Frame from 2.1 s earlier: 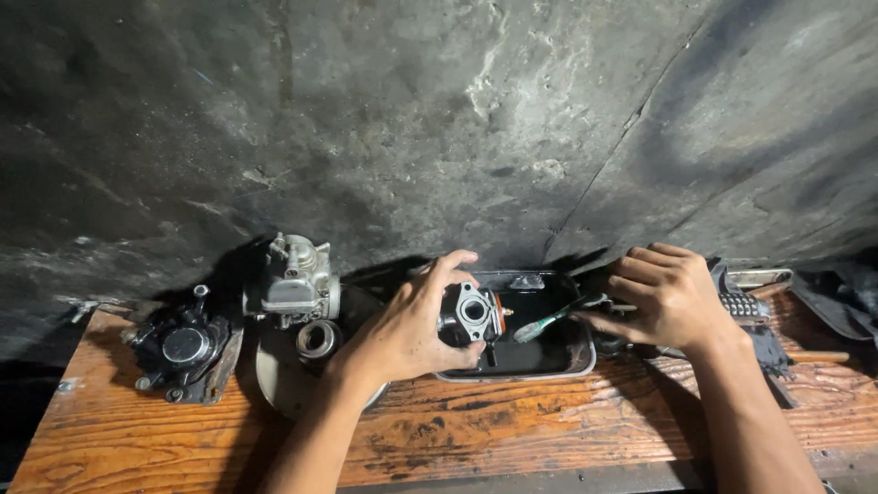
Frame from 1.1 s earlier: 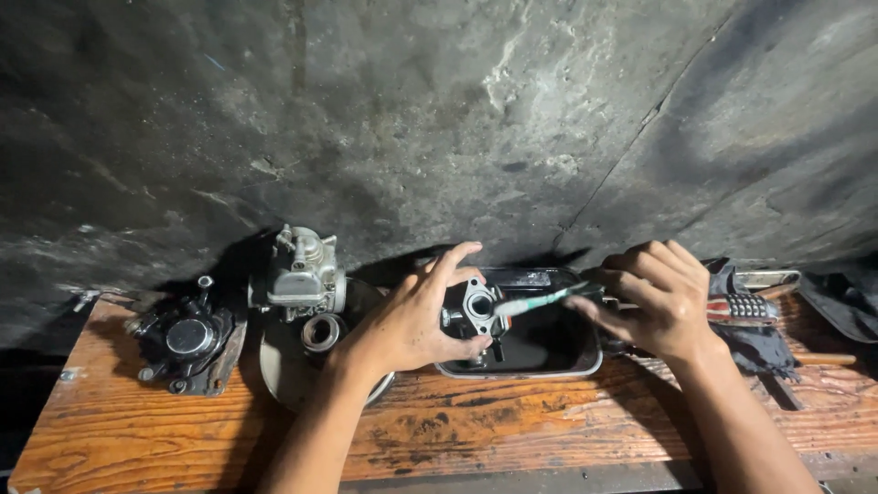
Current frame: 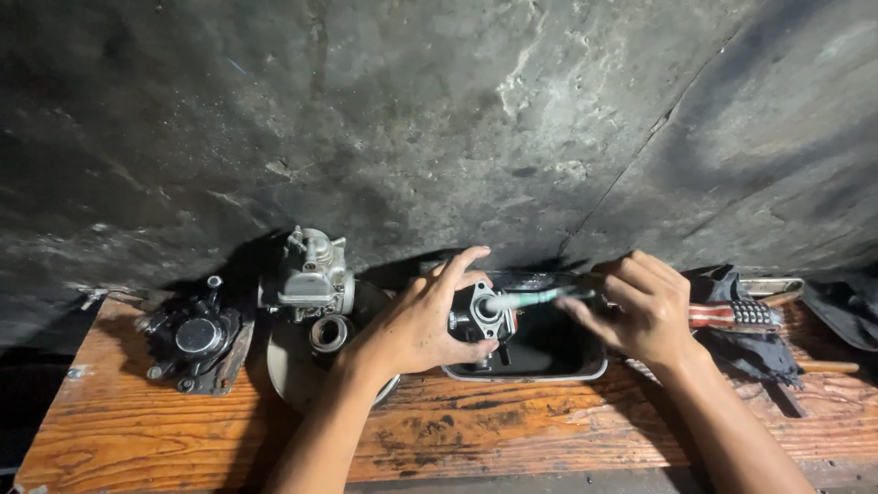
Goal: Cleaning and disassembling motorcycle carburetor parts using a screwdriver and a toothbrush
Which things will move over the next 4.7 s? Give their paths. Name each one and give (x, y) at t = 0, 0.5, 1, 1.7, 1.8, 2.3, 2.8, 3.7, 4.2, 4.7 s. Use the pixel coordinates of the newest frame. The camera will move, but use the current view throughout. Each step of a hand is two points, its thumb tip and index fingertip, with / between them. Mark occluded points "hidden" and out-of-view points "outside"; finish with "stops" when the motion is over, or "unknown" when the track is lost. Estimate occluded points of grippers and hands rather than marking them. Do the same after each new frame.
green and white toothbrush: (543, 295) (539, 281) (547, 288) (536, 296) (540, 287) (536, 314) (545, 317) (559, 292) (559, 321) (570, 275)
left hand: (489, 354)/(487, 253) (485, 354)/(482, 251) (489, 355)/(484, 245) (489, 355)/(486, 247) (487, 354)/(484, 246) (488, 356)/(482, 248) (488, 355)/(484, 249) (496, 353)/(492, 256) (503, 352)/(496, 258) (532, 373)/(500, 288)
right hand: (567, 296)/(592, 291) (563, 288)/(597, 294) (569, 298)/(601, 303) (561, 305)/(593, 308) (565, 297)/(602, 303) (559, 314)/(592, 317) (567, 316)/(598, 316) (582, 291)/(598, 289) (575, 318)/(603, 308) (597, 279)/(617, 275)

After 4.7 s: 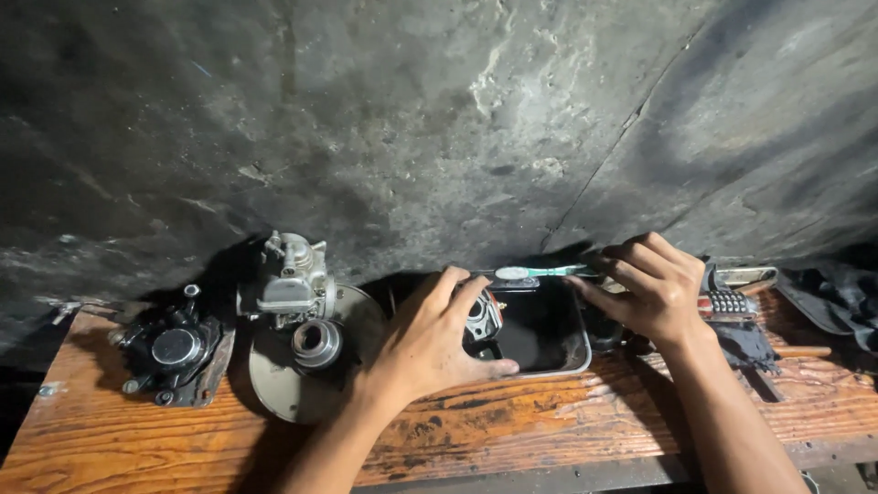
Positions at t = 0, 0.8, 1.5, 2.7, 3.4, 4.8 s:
green and white toothbrush: (551, 272) (572, 289) (570, 308) (558, 294) (539, 323) (555, 310)
left hand: (517, 370)/(483, 287) (495, 361)/(469, 306) (485, 346)/(458, 312) (468, 350)/(448, 324) (478, 350)/(470, 277) (462, 347)/(463, 272)
right hand: (577, 274)/(597, 270) (595, 288)/(624, 282) (581, 289)/(638, 297) (579, 281)/(603, 281) (555, 309)/(586, 300) (559, 325)/(582, 314)

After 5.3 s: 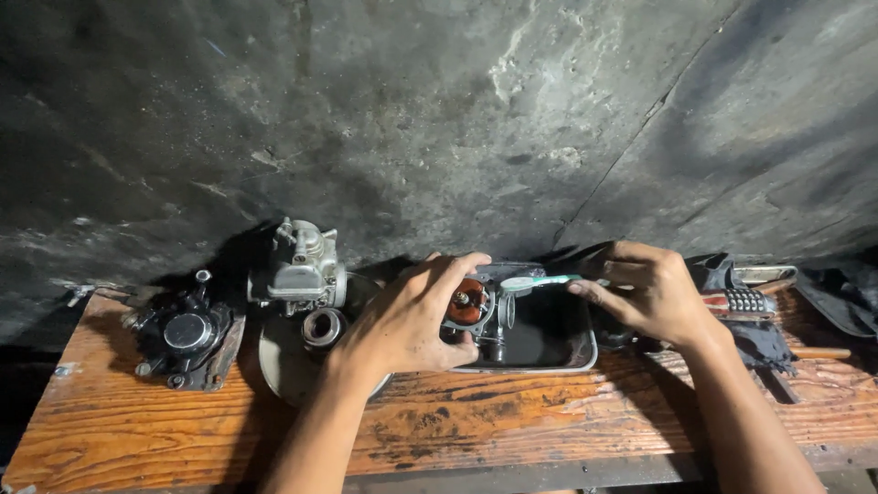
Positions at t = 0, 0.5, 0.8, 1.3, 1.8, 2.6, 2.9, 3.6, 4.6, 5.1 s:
green and white toothbrush: (554, 280) (560, 295) (558, 287) (555, 292) (558, 292) (561, 295) (563, 291) (535, 336) (562, 274) (558, 284)
left hand: (468, 343)/(483, 263) (462, 339)/(481, 278) (462, 340)/(483, 279) (461, 338)/(482, 277) (461, 339)/(482, 280) (464, 336)/(485, 273) (471, 332)/(485, 271) (496, 323)/(482, 275) (484, 339)/(490, 283) (478, 345)/(486, 288)
right hand: (579, 288)/(600, 291) (578, 300)/(602, 296) (573, 289)/(598, 285) (577, 296)/(601, 295) (575, 300)/(593, 293) (579, 293)/(626, 298) (577, 289)/(610, 288) (558, 333)/(595, 330) (589, 282)/(630, 292) (587, 290)/(617, 296)

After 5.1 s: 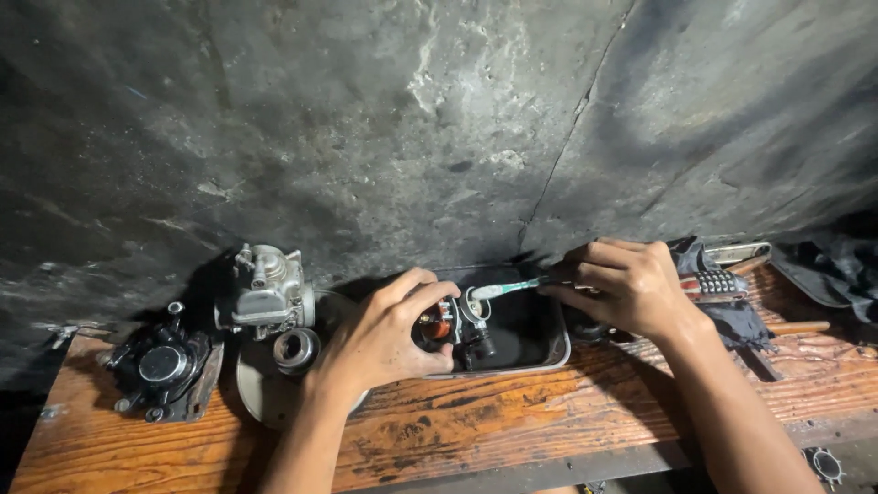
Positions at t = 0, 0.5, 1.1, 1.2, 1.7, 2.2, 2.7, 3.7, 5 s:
green and white toothbrush: (524, 284) (519, 283) (524, 296) (524, 297) (516, 286) (518, 288) (521, 297) (517, 293) (523, 303)
left hand: (449, 352)/(453, 295) (444, 346)/(452, 286) (441, 347)/(449, 287) (442, 347)/(450, 286) (442, 346)/(452, 286) (441, 346)/(451, 288) (443, 347)/(453, 288) (443, 347)/(452, 289) (453, 334)/(445, 283)
right hand: (553, 287)/(582, 291) (542, 283)/(556, 279) (542, 291)/(582, 296) (543, 293)/(579, 296) (538, 286)/(579, 294) (536, 283)/(561, 284) (538, 298)/(576, 303) (544, 296)/(568, 297) (542, 315)/(547, 302)

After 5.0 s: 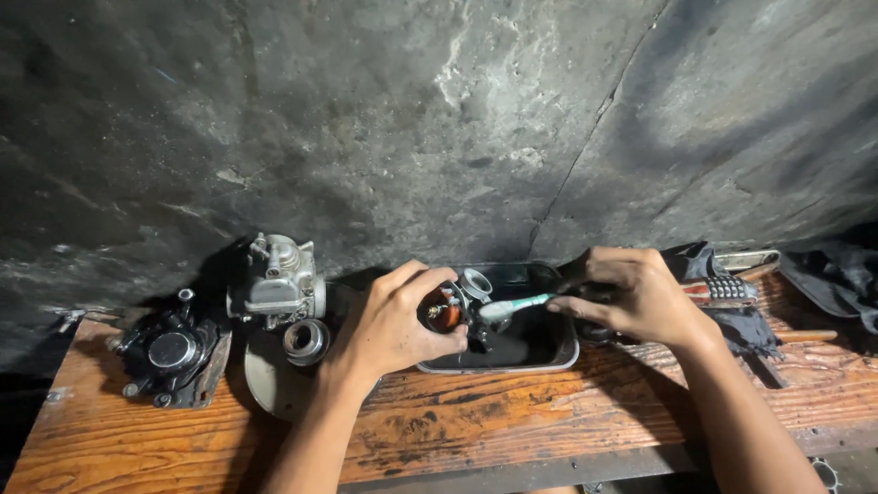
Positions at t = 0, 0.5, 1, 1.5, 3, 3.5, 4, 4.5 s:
green and white toothbrush: (534, 301) (572, 294) (550, 280) (511, 326) (570, 296) (556, 288) (542, 316) (520, 341)
left hand: (463, 330)/(456, 278) (457, 330)/(453, 277) (459, 324)/(452, 279) (479, 328)/(451, 285) (465, 333)/(447, 278) (475, 315)/(443, 270) (477, 306)/(439, 282) (480, 303)/(438, 286)
right hand: (553, 314)/(558, 301) (619, 316)/(599, 275) (591, 308)/(589, 281) (546, 377)/(539, 362) (632, 314)/(598, 296) (610, 306)/(603, 290) (588, 329)/(582, 310) (555, 349)/(545, 337)

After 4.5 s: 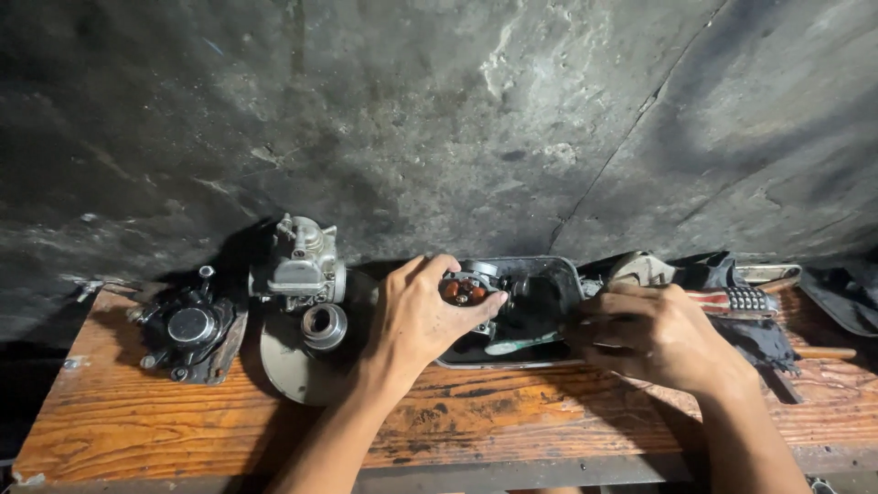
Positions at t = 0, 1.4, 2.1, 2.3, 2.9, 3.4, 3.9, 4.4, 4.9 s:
green and white toothbrush: (540, 340) (546, 320) (562, 317) (548, 318) (548, 318) (565, 285) (556, 316) (563, 317) (557, 321)
left hand: (502, 300)/(459, 281) (496, 338)/(472, 265) (490, 337)/(460, 271) (491, 337)/(459, 272) (483, 343)/(478, 245) (484, 343)/(483, 258) (487, 341)/(484, 261) (483, 340)/(501, 269) (477, 339)/(495, 270)
right hand: (576, 350)/(566, 338) (584, 326)/(607, 326) (600, 333)/(610, 315) (583, 332)/(575, 313) (587, 331)/(589, 318) (608, 305)/(615, 291) (590, 327)/(587, 310) (592, 333)/(624, 318) (584, 340)/(616, 326)

